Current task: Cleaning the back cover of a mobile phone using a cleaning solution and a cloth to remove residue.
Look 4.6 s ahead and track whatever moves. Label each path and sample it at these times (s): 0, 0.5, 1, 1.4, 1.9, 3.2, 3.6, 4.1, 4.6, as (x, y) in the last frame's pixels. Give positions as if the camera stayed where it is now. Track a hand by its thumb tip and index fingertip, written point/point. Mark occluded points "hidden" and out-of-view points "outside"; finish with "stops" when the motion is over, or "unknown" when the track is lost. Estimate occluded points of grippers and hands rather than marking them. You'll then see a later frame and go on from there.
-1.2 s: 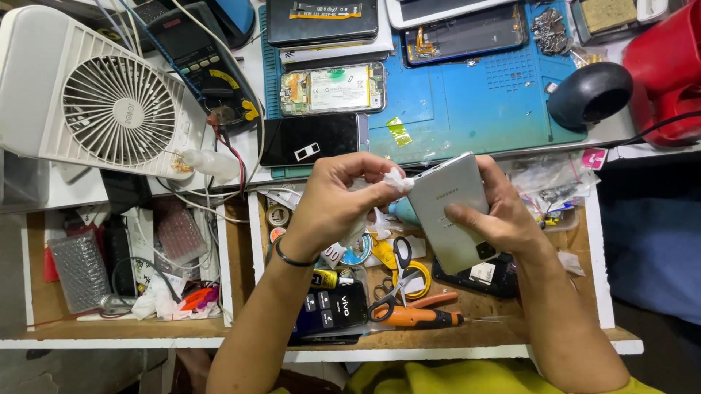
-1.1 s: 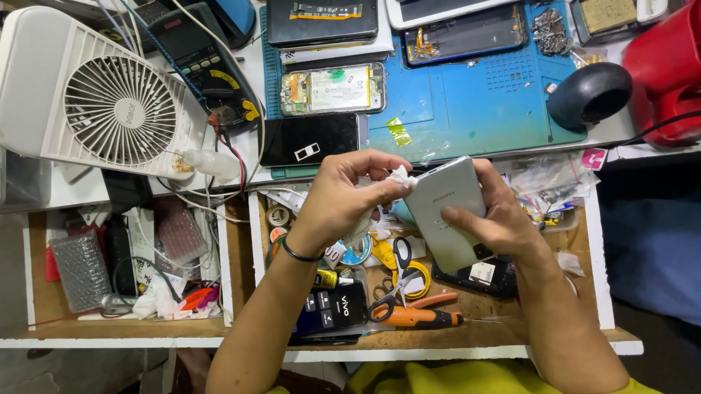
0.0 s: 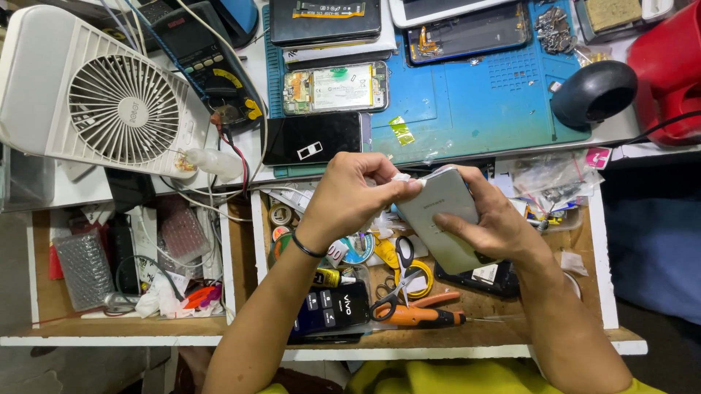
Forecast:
silver Samsung phone: (446, 220) (439, 237) (465, 137) (518, 156) (502, 173) (472, 185) (473, 182) (447, 203) (438, 213)
white cleaning tissue: (400, 182) (428, 168) (388, 157) (434, 205) (423, 196) (428, 208) (402, 228) (397, 169) (407, 171)
left hand: (413, 189)/(405, 189) (442, 181)/(422, 185) (422, 149)/(402, 151) (437, 204)/(441, 199) (436, 193)/(437, 191) (450, 157)/(440, 163) (425, 205)/(417, 206) (421, 164)/(421, 155) (420, 170)/(414, 170)
right hand: (434, 222)/(435, 176) (420, 232)/(411, 195) (539, 150)/(492, 115) (529, 150)/(511, 142) (503, 170)/(499, 153) (445, 174)/(453, 168) (439, 182)/(460, 170) (415, 215)/(441, 171) (416, 226)/(429, 184)

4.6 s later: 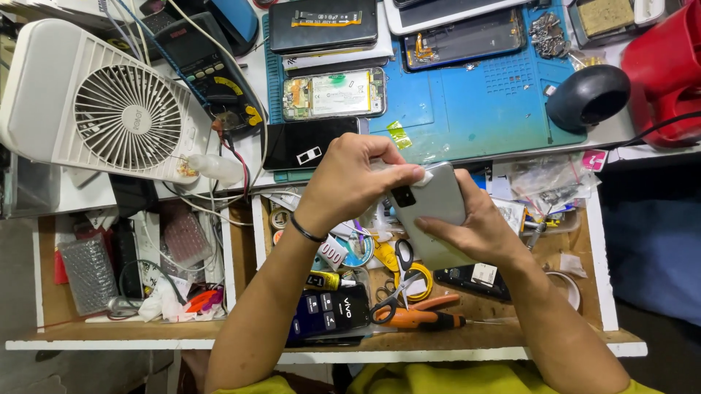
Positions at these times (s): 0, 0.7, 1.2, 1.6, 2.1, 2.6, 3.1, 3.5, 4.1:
white cleaning tissue: (403, 175) (364, 191) (411, 192) (383, 226) stops
left hand: (416, 174)/(411, 174) (394, 165)/(390, 173) (441, 140)/(397, 172) (387, 166)/(396, 148) (434, 169)/(411, 185) (402, 184)/(411, 188) (418, 175)/(396, 199) (394, 137)/(410, 162) (422, 182)/(426, 151)
right hand: (414, 229)/(427, 187) (416, 235)/(423, 193) (417, 235)/(425, 198) (421, 233)/(426, 196) (418, 234)/(423, 196) (416, 238)/(419, 201) (414, 243)/(414, 203) (420, 235)/(422, 191) (435, 217)/(437, 171)

